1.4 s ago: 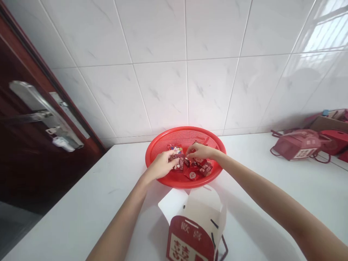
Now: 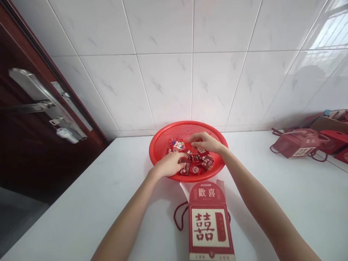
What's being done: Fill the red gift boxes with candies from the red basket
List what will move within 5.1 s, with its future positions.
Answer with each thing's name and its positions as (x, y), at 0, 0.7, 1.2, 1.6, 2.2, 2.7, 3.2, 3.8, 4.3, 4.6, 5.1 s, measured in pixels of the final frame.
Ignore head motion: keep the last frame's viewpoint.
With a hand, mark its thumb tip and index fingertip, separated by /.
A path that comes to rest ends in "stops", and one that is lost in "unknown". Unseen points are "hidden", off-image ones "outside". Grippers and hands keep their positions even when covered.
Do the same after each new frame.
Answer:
red candy packet with white label: (201, 149) (198, 148) (195, 145) (186, 140) (184, 138) (181, 135) (180, 134) (181, 134) (180, 133) (179, 133) (163, 128)
dark red flat candy packet: (185, 168) (186, 163) (187, 160) (188, 156) (190, 150) (191, 147) (191, 146) (192, 147) (187, 149) (183, 150) (170, 145)
small dark red wrapped candy: (207, 162) (207, 162) (207, 162) (207, 162) (207, 162) (205, 160) (202, 157) (196, 138) (187, 136) (188, 135) (197, 146)
left hand: (185, 163)/(188, 161) (186, 158)/(189, 155) (195, 155)/(194, 154) (189, 147)/(187, 152) (188, 146)/(184, 151) (185, 143)/(182, 147) (184, 142)/(181, 147) (184, 143)/(181, 148) (183, 143)/(181, 146) (182, 142)/(181, 145) (166, 137)/(166, 139)
right hand: (192, 144)/(188, 145) (190, 139)/(187, 140) (187, 134)/(184, 135) (197, 131)/(193, 132) (212, 165)/(199, 160) (211, 168)/(200, 166) (203, 165)/(202, 166) (199, 140)/(201, 141) (194, 140)/(190, 141) (194, 140)/(192, 142) (196, 143)/(196, 145)

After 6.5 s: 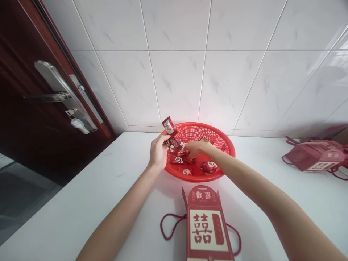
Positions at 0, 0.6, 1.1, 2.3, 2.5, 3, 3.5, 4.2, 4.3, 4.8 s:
red candy packet with white label: (169, 126) (170, 127) (171, 127) (171, 127) (171, 127) (167, 125) (168, 125) (169, 127) (171, 127) (189, 136)
dark red flat candy packet: (172, 144) (174, 144) (175, 145) (175, 144) (175, 143) (172, 142) (172, 142) (173, 143) (175, 144) (187, 155)
large red and gold snack packet: (205, 142) (205, 142) (205, 142) (205, 142) (205, 142) (205, 144) (206, 145) (192, 130) (192, 130) (207, 139)
left hand: (171, 136)/(171, 138) (171, 136)/(171, 139) (173, 137)/(173, 138) (173, 136)/(173, 138) (173, 136)/(174, 138) (170, 136)/(168, 139) (169, 135)/(168, 138) (171, 136)/(171, 138) (173, 137)/(173, 138) (187, 145)/(188, 148)
right hand: (190, 162)/(188, 156) (188, 162)/(182, 161) unknown

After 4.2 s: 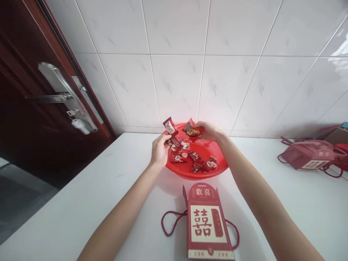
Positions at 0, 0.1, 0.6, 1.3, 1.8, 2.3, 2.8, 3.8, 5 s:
red gift box with cord handles: (207, 220) (207, 220) (207, 220) (207, 220) (207, 220) (209, 235) (211, 228) (217, 241) (217, 241)
red candy packet with white label: (170, 127) (172, 127) (189, 136) (187, 129) (203, 118) (218, 114) (217, 130) (185, 169) (170, 191)
dark red flat candy packet: (173, 143) (175, 144) (186, 153) (191, 147) (203, 138) (217, 140) (227, 168) (204, 205) (160, 222)
large red and gold snack packet: (192, 129) (192, 129) (206, 134) (216, 140) (224, 132) (243, 130) (266, 155) hidden hidden
left hand: (172, 136)/(171, 138) (174, 136)/(173, 138) (187, 144)/(187, 147) (194, 143)/(194, 144) (200, 160)/(198, 159) (203, 207)/(210, 195) (204, 225)/(213, 236) (197, 193)/(197, 166) (178, 189)/(179, 186)
right hand: (190, 124)/(191, 129) (190, 124)/(190, 129) (205, 133)/(202, 133) (199, 143)/(194, 137) (213, 135)/(210, 129) (232, 132)/(226, 127) (251, 159)/(239, 150) (208, 202)/(203, 186) (212, 207)/(209, 200)

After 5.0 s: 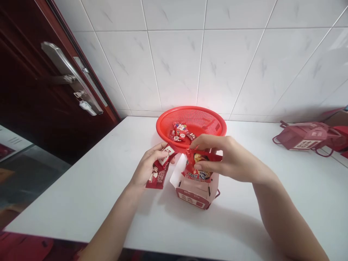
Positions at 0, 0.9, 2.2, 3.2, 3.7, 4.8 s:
red candy packet with white label: (165, 154) (169, 172) (172, 167) (175, 168) (175, 169) (172, 167)
dark red flat candy packet: (157, 175) (159, 194) (164, 189) stops
large red and gold snack packet: (200, 165) (198, 180) (196, 179) (196, 188) (196, 187) (193, 180)
left hand: (171, 152)/(173, 152) (176, 179)/(184, 164) (181, 172)/(182, 159) (180, 173)/(185, 161) (182, 173)/(186, 160) (181, 172)/(184, 155)
right hand: (198, 164)/(196, 158) (204, 175)/(204, 180) (202, 175)/(201, 179) (202, 186)/(205, 194) (209, 189)/(212, 194) (180, 168)/(183, 170)

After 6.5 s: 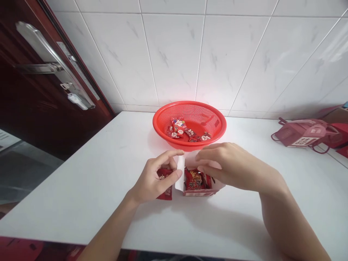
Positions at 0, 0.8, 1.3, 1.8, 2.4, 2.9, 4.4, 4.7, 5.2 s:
dark red flat candy packet: (165, 183) (170, 146) (172, 157) (175, 159) (177, 157) (173, 154) (178, 153) (177, 155) (176, 157)
left hand: (180, 168)/(184, 155) (158, 153)/(165, 149) (163, 160)/(169, 156) (170, 160)/(176, 168) (174, 161)/(176, 161) (176, 160)/(178, 154) (178, 161)/(180, 161) (175, 160)/(173, 168) (173, 158)/(168, 170)
right hand: (205, 163)/(204, 173) (179, 153)/(183, 148) (176, 156)/(174, 148) (176, 161)/(177, 153) (171, 165)/(180, 164) (173, 156)/(184, 161) (176, 160)/(187, 165) (176, 164)/(182, 169) (174, 163)/(182, 167)

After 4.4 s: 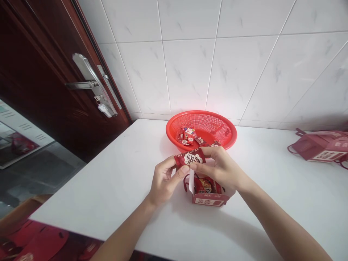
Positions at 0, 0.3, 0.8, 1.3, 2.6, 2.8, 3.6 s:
left hand: (190, 166)/(192, 167) (187, 165)/(185, 172) (186, 162)/(180, 174) (188, 162)/(190, 166) (186, 163)/(190, 168) (188, 162)/(188, 171) (187, 161)/(186, 172)
right hand: (188, 165)/(198, 170) (188, 168)/(194, 173) (186, 167)/(193, 172) (188, 163)/(202, 164) (191, 152)/(195, 160) (190, 153)/(197, 160) (190, 160)/(198, 168)

